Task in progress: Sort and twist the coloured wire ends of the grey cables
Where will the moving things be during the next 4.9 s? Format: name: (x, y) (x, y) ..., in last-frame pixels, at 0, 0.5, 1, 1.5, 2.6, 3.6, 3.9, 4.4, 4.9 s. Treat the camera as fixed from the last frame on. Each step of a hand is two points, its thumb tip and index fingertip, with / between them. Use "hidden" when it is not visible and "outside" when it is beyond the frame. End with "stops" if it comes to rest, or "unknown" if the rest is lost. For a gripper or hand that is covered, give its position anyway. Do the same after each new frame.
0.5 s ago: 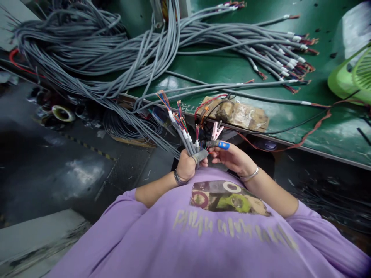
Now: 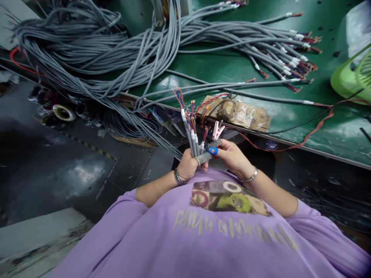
bunch of grey cables with coloured wire ends: (194, 141) (188, 142) (188, 142) (186, 139) (190, 136) (189, 141) (194, 143) (191, 142) (196, 143)
left hand: (213, 153)/(207, 162) (209, 150)/(207, 157) (209, 153)/(208, 156) (210, 150)/(210, 148) (211, 145)/(211, 146) (210, 152)/(205, 153) (213, 153)/(207, 157) (210, 150)/(207, 158) (213, 156)/(210, 163)
right hand: (209, 150)/(212, 149) (209, 149)/(212, 149) (210, 149)/(213, 150) (223, 125)/(214, 137) (224, 116)/(212, 130) (218, 152)/(214, 150) (210, 149)/(214, 150) (216, 144)/(213, 147) (207, 146)/(211, 148)

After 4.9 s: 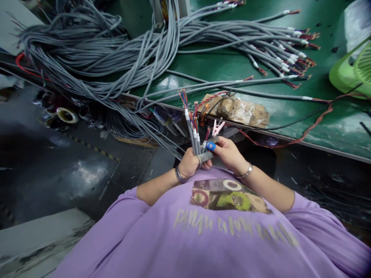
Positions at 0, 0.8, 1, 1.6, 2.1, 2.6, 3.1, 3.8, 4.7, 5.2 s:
bunch of grey cables with coloured wire ends: (195, 141) (186, 140) (186, 140) (195, 140) (189, 137) (197, 133) (191, 135) stops
left hand: (213, 153)/(210, 160) (205, 144)/(204, 151) (204, 144)/(203, 151) (213, 155)/(207, 161) (209, 147)/(206, 153) (217, 142)/(212, 148) (213, 145)/(209, 152) (216, 141)/(212, 149) (212, 139)/(211, 148) (213, 139)/(211, 146)
right hand: (207, 143)/(211, 146) (207, 147)/(212, 149) (212, 142)/(216, 146) (208, 147)/(212, 147) (225, 119)/(215, 132) (225, 114)/(213, 128) (226, 117)/(214, 131) (226, 115)/(208, 131) (222, 118)/(215, 131) (221, 118)/(213, 127)

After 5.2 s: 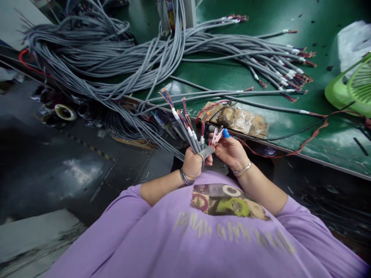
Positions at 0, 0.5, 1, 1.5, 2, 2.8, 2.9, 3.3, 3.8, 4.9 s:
bunch of grey cables with coloured wire ends: (192, 140) (192, 140) (186, 141) (191, 139) (191, 140) (183, 145) (181, 145) (187, 141) (188, 142) (209, 153)
left hand: (214, 146)/(212, 153) (213, 148)/(210, 156) (207, 146)/(205, 152) (212, 145)/(209, 152) (211, 147)/(209, 153) (208, 153)/(207, 153) (207, 151)/(206, 150) (211, 147)/(209, 147) (211, 149)/(209, 150) (220, 172)/(211, 171)
right hand: (222, 126)/(214, 134) (224, 128)/(215, 135) (220, 129)/(214, 137) (220, 127)/(213, 134) (224, 127)/(215, 136) (219, 138)/(216, 144) (223, 130)/(215, 138) (228, 126)/(216, 139) (229, 123)/(213, 135) (223, 165)/(219, 156)

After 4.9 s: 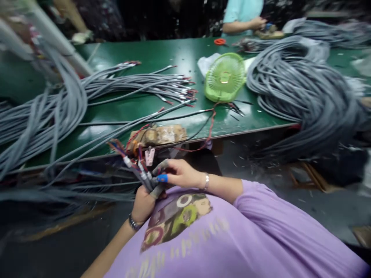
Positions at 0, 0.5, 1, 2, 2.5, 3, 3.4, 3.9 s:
bunch of grey cables with coloured wire ends: (146, 178) (135, 178) (141, 175) (135, 177) (122, 181) (124, 181) (132, 179) (126, 180)
left hand: (166, 187)/(163, 191) (161, 179)/(158, 180) (161, 180)/(158, 191) (153, 182)/(152, 191) (144, 177)/(144, 186) (145, 181)/(147, 187) (152, 182)/(150, 189) (149, 181)/(150, 190)
right hand: (156, 181)/(154, 174) (156, 179)/(157, 175) (155, 170)/(159, 169) (140, 181)/(150, 177) (149, 175)/(150, 171) (143, 179)/(152, 177) (146, 173)/(154, 172) (143, 181)/(145, 177)

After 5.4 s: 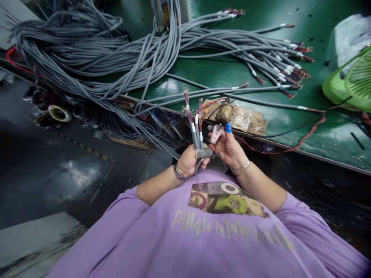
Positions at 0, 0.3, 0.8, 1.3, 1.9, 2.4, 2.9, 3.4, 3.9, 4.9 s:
bunch of grey cables with coloured wire ends: (197, 137) (192, 139) (194, 136) (191, 139) (193, 137) (186, 143) (192, 141) (186, 139) (196, 137) (193, 136)
left hand: (214, 151)/(208, 152) (212, 153)/(205, 158) (214, 148)/(207, 153) (212, 152)/(206, 159) (213, 146)/(208, 152) (206, 151)/(203, 156) (211, 154)/(206, 158) (205, 148)/(201, 153) (215, 148)/(208, 153) (212, 146)/(207, 151)
right hand: (228, 120)/(214, 131) (224, 122)/(213, 134) (224, 118)/(213, 130) (231, 119)/(213, 132) (221, 121)/(215, 131) (219, 149)/(211, 148) (211, 150)/(214, 152) (217, 149)/(219, 153) (224, 122)/(214, 133) (225, 122)/(213, 134)

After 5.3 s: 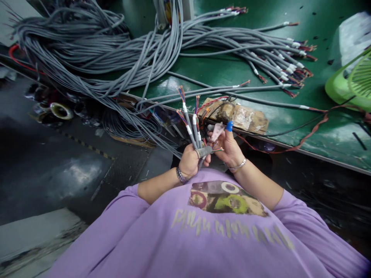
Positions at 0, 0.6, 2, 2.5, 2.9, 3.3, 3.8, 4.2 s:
bunch of grey cables with coloured wire ends: (194, 134) (192, 134) (186, 139) (185, 138) (193, 137) (195, 136) (189, 138) (192, 135)
left hand: (212, 147)/(207, 151) (211, 142)/(205, 147) (205, 148)/(202, 153) (205, 145)/(203, 150) (212, 145)/(208, 151) (215, 145)/(209, 149) (209, 146)/(205, 152) (211, 142)/(207, 148)
right hand: (230, 120)/(214, 131) (224, 120)/(214, 129) (209, 150)/(212, 152) (223, 129)/(215, 139) (225, 119)/(215, 131) (226, 119)/(215, 130) (221, 121)/(213, 132) (223, 119)/(212, 132)

